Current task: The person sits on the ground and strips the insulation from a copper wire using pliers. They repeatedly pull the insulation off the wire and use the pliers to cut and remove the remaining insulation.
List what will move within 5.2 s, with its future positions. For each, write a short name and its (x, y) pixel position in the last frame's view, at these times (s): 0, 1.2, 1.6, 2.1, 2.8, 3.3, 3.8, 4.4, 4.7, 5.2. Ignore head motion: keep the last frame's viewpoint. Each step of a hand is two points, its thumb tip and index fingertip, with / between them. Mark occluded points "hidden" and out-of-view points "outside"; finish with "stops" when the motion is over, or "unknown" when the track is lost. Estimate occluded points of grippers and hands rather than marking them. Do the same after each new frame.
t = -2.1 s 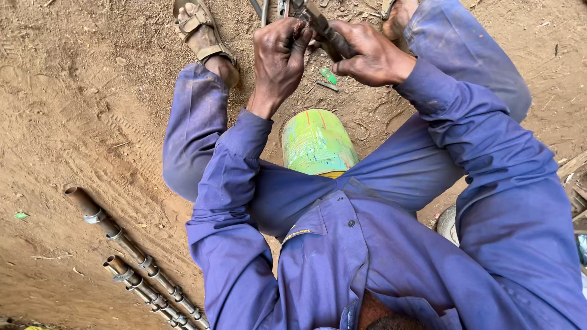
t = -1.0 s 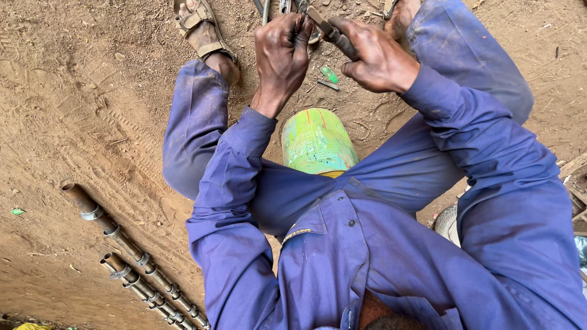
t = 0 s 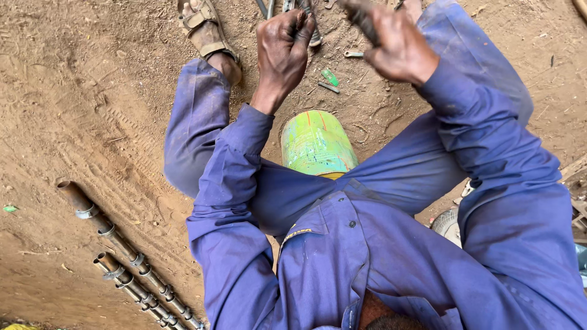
red-handled pliers: (360, 16) (332, 34) (331, 42) (332, 37) (341, 36) (337, 36) (333, 37) (336, 34) (338, 31) (350, 59)
insulated copper cable: (271, 9) (268, 42) (244, 49) (253, 47) (301, 32) (299, 32) (261, 36) (305, 26) (302, 24) (308, 34)
left hand: (310, 17)/(304, 36) (316, 33)/(315, 35) (313, 40)/(308, 46) (314, 31)/(311, 42) (314, 30)/(316, 43) (315, 26)/(317, 44) (310, 27)/(308, 37) (319, 26)/(323, 32) (318, 23)/(319, 39) (323, 38)/(315, 54)
right hand: (366, 47)/(361, 6) (341, 43)/(345, 29) (343, 76)/(346, 57) (343, 48)/(347, 50) (325, 56)/(324, 31) (330, 44)/(334, 30) (339, 67)/(340, 46) (337, 55)/(329, 44) (344, 53)/(332, 38) (356, 67)/(360, 64)

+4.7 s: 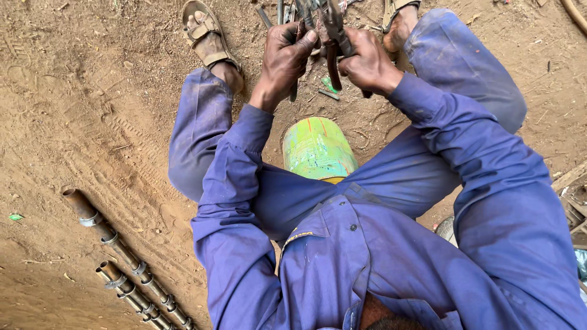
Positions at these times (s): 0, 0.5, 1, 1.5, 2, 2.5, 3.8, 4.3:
red-handled pliers: (335, 37) (348, 65) (339, 53) stops
insulated copper cable: (301, 33) (307, 43) (323, 51) (314, 43) (327, 46) (320, 39) (320, 34) (321, 33)
left hand: (317, 32)/(318, 47) (321, 46)/(314, 61) (326, 54)/(315, 66) (319, 44)/(314, 56) (330, 51)/(322, 56) (320, 48)/(318, 54) (321, 39)/(319, 41) (321, 37)/(319, 42)
right hand: (343, 61)/(331, 46) (355, 74)/(359, 72) (334, 52)/(337, 48) (338, 43)/(336, 30) (335, 44)/(342, 40) (326, 54)/(329, 33) (329, 54)/(336, 41) (324, 58)/(330, 49)

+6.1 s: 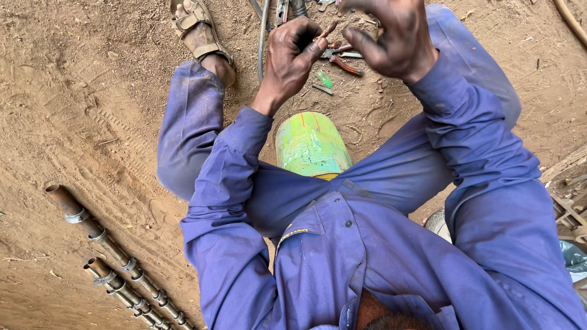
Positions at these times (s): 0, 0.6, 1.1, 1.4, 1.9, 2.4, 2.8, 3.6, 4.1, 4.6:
insulated copper cable: (326, 33) (327, 30) (314, 23) (315, 23) (317, 25) (321, 26) (329, 44) (335, 37) (326, 36) (330, 35)
left hand: (324, 39)/(318, 42) (325, 40)/(317, 42) (317, 29)/(316, 26) (318, 30)/(316, 28) (321, 33)/(318, 30) (323, 35)/(321, 35) (333, 51)/(327, 50) (339, 57)/(333, 36) (331, 41)/(331, 42) (331, 44)/(330, 44)
right hand: (342, 29)/(351, 6) (347, 34)/(354, 26) (320, 47)/(321, 47) (323, 44)/(334, 42) (325, 47)/(330, 37) (332, 42)/(335, 33) (335, 42)/(335, 40) (347, 39)/(352, 32) (340, 42)/(339, 28) (343, 20)/(344, 15)

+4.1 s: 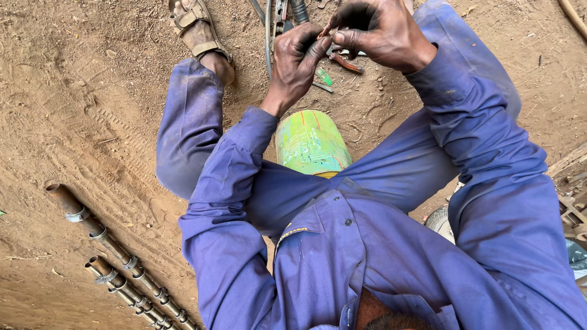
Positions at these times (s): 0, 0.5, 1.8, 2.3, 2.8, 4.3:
insulated copper cable: (326, 33) (330, 32) (316, 29) (253, 29) (234, 36) outside
brass and black electrode holder: (280, 15) (280, 15) (280, 15) outside outside outside
left hand: (330, 39)/(330, 39) (330, 41)/(329, 41) (319, 33)/(317, 38) (274, 15)/(276, 29) (234, 46)/(209, 15) outside
right hand: (339, 39)/(338, 25) (343, 16)/(343, 11) unknown

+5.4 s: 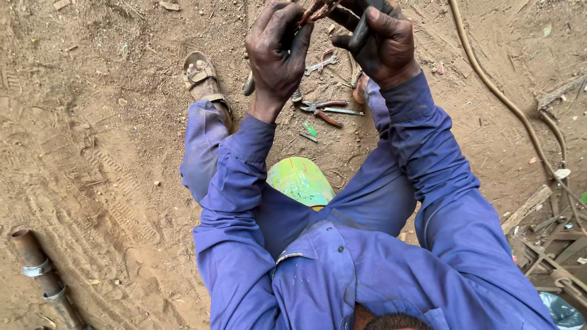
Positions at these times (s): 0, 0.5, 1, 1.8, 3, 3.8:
insulated copper cable: (306, 16) (304, 17) (301, 19) (308, 30) stops
brass and black electrode holder: (353, 11) (353, 8) (359, 8) (369, 9) (374, 13) (366, 16)
left hand: (311, 22)/(304, 10) (307, 24)/(301, 14) (302, 27)/(298, 20) (312, 34)/(308, 28) (311, 35)/(304, 34) (316, 35)/(313, 31)
right hand: (375, 12)/outside (361, 20)/(342, 3) (365, 15)/(349, 6) (375, 10)/(358, 3) (359, 30)/(347, 3) (369, 19)/(354, 17)

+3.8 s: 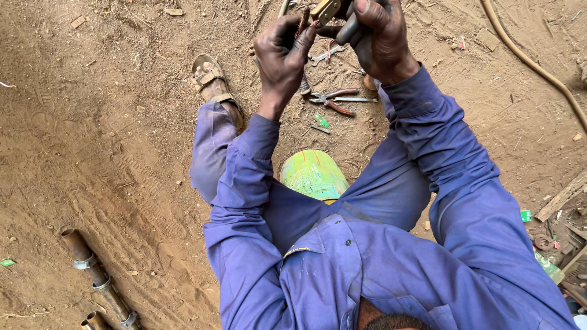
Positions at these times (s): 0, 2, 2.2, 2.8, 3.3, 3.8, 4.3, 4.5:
insulated copper cable: (305, 24) (292, 39) (289, 39) (305, 31) (316, 27) (318, 26) (317, 33) (313, 40)
brass and black electrode holder: (339, 11) hidden hidden (344, 35) (349, 34) (350, 32) (343, 29) (335, 28)
left hand: (312, 26)/(309, 23) (305, 37)/(301, 38) (302, 39)/(294, 41) (316, 33)/(308, 23) (316, 33)/(310, 32) (320, 30)/(314, 29) (328, 34)/(315, 16) (331, 40)/(311, 8)

